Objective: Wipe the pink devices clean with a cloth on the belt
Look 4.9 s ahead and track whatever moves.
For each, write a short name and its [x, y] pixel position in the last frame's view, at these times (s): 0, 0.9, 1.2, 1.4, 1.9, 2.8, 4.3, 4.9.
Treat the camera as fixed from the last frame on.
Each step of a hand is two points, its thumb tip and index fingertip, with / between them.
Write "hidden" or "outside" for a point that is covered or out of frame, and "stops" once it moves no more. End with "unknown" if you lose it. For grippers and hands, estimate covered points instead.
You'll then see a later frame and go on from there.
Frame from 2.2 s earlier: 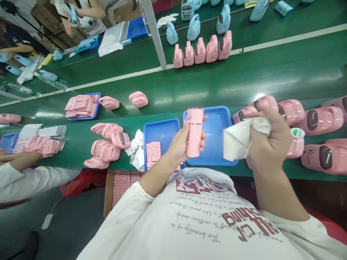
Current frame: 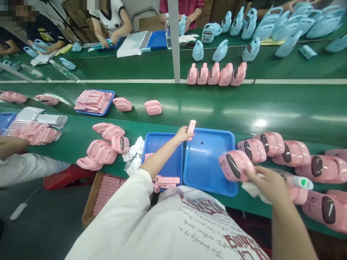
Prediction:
white wiping cloth: [254, 191] [211, 128] [214, 135] [217, 145] [226, 152] [214, 164] [225, 166] [222, 170]
slim pink stick device: [191, 129] [192, 111] stops
pink speaker with dark screen: [236, 165] [201, 108] [207, 111] stops
pink speaker with handle: [153, 108] [155, 108] [157, 109] [153, 113] [134, 133] stops
slim pink stick device: [156, 163] [156, 163] [156, 163] [156, 163] [156, 163] [168, 167] [167, 127] hidden
left hand: [195, 135]/[191, 128] [164, 108]/[148, 108] [162, 107]/[154, 104] [152, 111]/[148, 114] [134, 131]/[130, 129] [169, 159]/[181, 159] [168, 129]/[166, 126] [171, 127]/[171, 125]
right hand: [243, 169]/[250, 178] [207, 112]/[212, 113] [210, 123]/[215, 121] [214, 136]/[217, 130] [229, 153]/[224, 147] [224, 162]/[221, 158] [230, 164]/[230, 159] [229, 165]/[228, 162]

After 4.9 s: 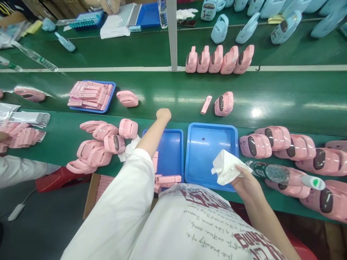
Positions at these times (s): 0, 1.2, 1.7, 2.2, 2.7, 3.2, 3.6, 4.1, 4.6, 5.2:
white wiping cloth: [227, 168] [245, 170] [212, 191] [227, 181] [243, 171] [222, 171] [224, 174] [222, 166] [218, 171] [228, 169]
slim pink stick device: hidden [209, 180] [217, 162] [220, 171] [220, 171] [200, 147] [203, 139] stops
slim pink stick device: [156, 160] [156, 160] [156, 160] [156, 160] [156, 160] [156, 160] [156, 157] [190, 174] [198, 182] [198, 180]
left hand: [170, 123]/[169, 120] [210, 176]/[209, 175] [182, 149]/[222, 163] [217, 159]/[230, 170] [216, 156]/[227, 169] [204, 147]/[199, 148] [164, 160]/[157, 154] [188, 170]/[192, 168] [197, 175]/[208, 175] [193, 168]/[206, 170]
right hand: [234, 163]/[233, 159] [257, 177]/[245, 163] [209, 214]/[196, 205] unknown

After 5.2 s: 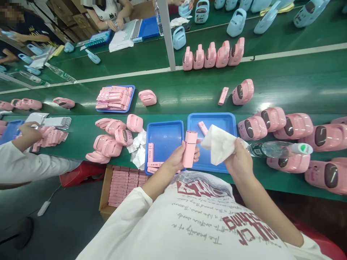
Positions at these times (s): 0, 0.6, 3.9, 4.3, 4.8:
white wiping cloth: [220, 144] [205, 139] [217, 146] [215, 144] [218, 145]
slim pink stick device: [190, 149] [198, 148] [204, 129] stops
slim pink stick device: [151, 152] [151, 152] [164, 116] [163, 115] [183, 132]
left hand: [185, 140]/[199, 145] [197, 134]/[204, 140] [163, 116]/[163, 115] [164, 114]/[163, 115] [177, 128]/[187, 131]
right hand: [238, 138]/[227, 138] [201, 151]/[195, 140] [221, 138]/[221, 143] [224, 134]/[223, 138] [230, 135]/[227, 138]

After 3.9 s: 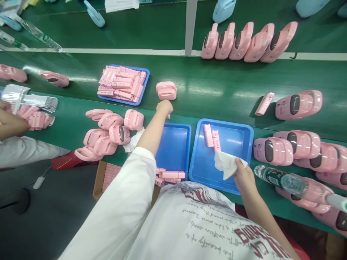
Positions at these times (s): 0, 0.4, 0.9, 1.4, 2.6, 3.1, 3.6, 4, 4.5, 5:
white wiping cloth: [227, 164] [226, 162] [232, 171] [247, 178] [229, 150] [232, 155] [220, 163] [192, 174] [189, 166] [227, 184]
pink speaker with handle: [166, 90] [166, 90] [166, 90] [166, 90] [175, 92] [165, 106] [157, 111] [149, 116] stops
slim pink stick device: [169, 115] [169, 119] [198, 160] [205, 173] [222, 141] stops
bunch of pink stick devices: [169, 176] [169, 176] [169, 176] [169, 176] [169, 176] [169, 176] [169, 176] [167, 183] [164, 176] [215, 181]
left hand: [167, 115]/[168, 113] [171, 119]/[169, 117] [194, 156]/[203, 158] [207, 185]/[217, 173] [187, 107]/[187, 95] [163, 103]/[161, 100] unknown
right hand: [235, 157]/[231, 160] [240, 155]/[235, 157] [254, 165]/[245, 164] [281, 181]/[260, 168] [225, 139]/[228, 140] [229, 143]/[229, 143] [215, 153]/[213, 150] [188, 178]/[184, 170] [175, 178]/[170, 165] [201, 168]/[203, 163]

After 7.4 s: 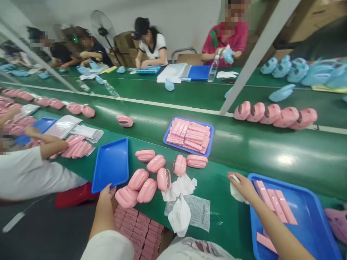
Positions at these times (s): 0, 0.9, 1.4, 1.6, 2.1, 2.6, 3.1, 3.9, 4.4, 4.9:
white wiping cloth: [236, 189] [213, 149] [228, 143] [242, 154] outside outside outside outside outside [252, 215]
pink speaker with handle: [197, 161] [197, 161] [197, 161] [197, 161] [197, 161] [197, 161] [197, 161] [197, 161] [197, 146] [198, 157]
small blue plastic tray: [111, 165] [116, 157] stops
blue tray full of pink sticks: [189, 136] [193, 136] [202, 130] [211, 136] [237, 222] [229, 238] [219, 214] [218, 212] [222, 208] [222, 208]
left hand: [109, 178]/[111, 180] [173, 128]/[172, 129] [175, 122]/[173, 126] [178, 122]/[176, 127] [201, 162]/[196, 168] [208, 179]/[201, 181] [214, 172]/[204, 173] [225, 173]/[220, 174] [206, 147]/[198, 138] [206, 154]/[196, 155]
right hand: [229, 176]/[226, 175] [214, 140]/[214, 143] [228, 135]/[227, 138] [241, 142]/[240, 146] outside outside outside unknown

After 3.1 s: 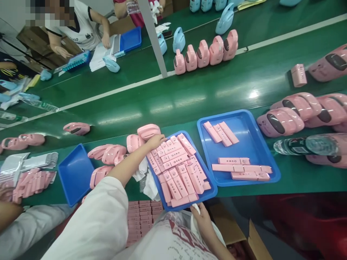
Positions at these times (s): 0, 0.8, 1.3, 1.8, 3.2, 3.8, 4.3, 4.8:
white wiping cloth: [197, 224] [213, 198] [223, 181] [206, 156] outside hidden hidden outside
pink speaker with handle: [149, 131] [149, 131] [151, 122] [150, 131] hidden hidden hidden hidden
slim pink stick device: [234, 161] [234, 161] [234, 161] [234, 161] [237, 159] [263, 159] outside outside
clear plastic bottle: [306, 146] [306, 146] [306, 146] [306, 146] [306, 146] [306, 146] [324, 149] outside
left hand: [168, 138]/[162, 143] [180, 134]/[177, 136] [158, 119]/[151, 114] [155, 125]/[150, 130] [229, 162]/[227, 157] [268, 163]/[248, 148] outside/[302, 143] outside/[313, 153]

